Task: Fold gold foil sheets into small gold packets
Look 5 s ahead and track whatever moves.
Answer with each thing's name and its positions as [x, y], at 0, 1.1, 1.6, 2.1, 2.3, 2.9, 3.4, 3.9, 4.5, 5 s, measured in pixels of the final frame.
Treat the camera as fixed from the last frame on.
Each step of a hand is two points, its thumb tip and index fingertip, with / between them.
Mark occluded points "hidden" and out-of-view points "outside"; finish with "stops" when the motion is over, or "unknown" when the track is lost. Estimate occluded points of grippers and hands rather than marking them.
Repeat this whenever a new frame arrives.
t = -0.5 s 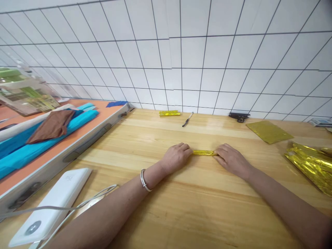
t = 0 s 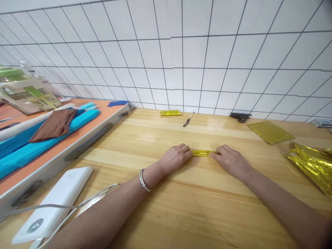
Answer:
folded gold foil strip: [202, 154] [200, 151] [201, 152] [203, 157] [204, 160] [206, 166] [206, 166] [206, 166] [206, 159] [205, 159]
left hand: [190, 156]/[191, 156] [189, 149]/[189, 150] [188, 150]/[187, 150] [186, 156]/[188, 158] [188, 156]/[190, 157] [199, 166]/[198, 169] [195, 168]/[203, 168] [195, 166]/[193, 167] [193, 159]/[191, 161] [188, 155]/[186, 158]
right hand: [219, 156]/[211, 155] [213, 149]/[215, 150] [216, 152]/[215, 151] [218, 159]/[215, 156] [220, 162]/[218, 164] [211, 168]/[211, 171] [211, 169]/[213, 173] [215, 167]/[217, 170] [219, 162]/[218, 165] [221, 163]/[227, 169]

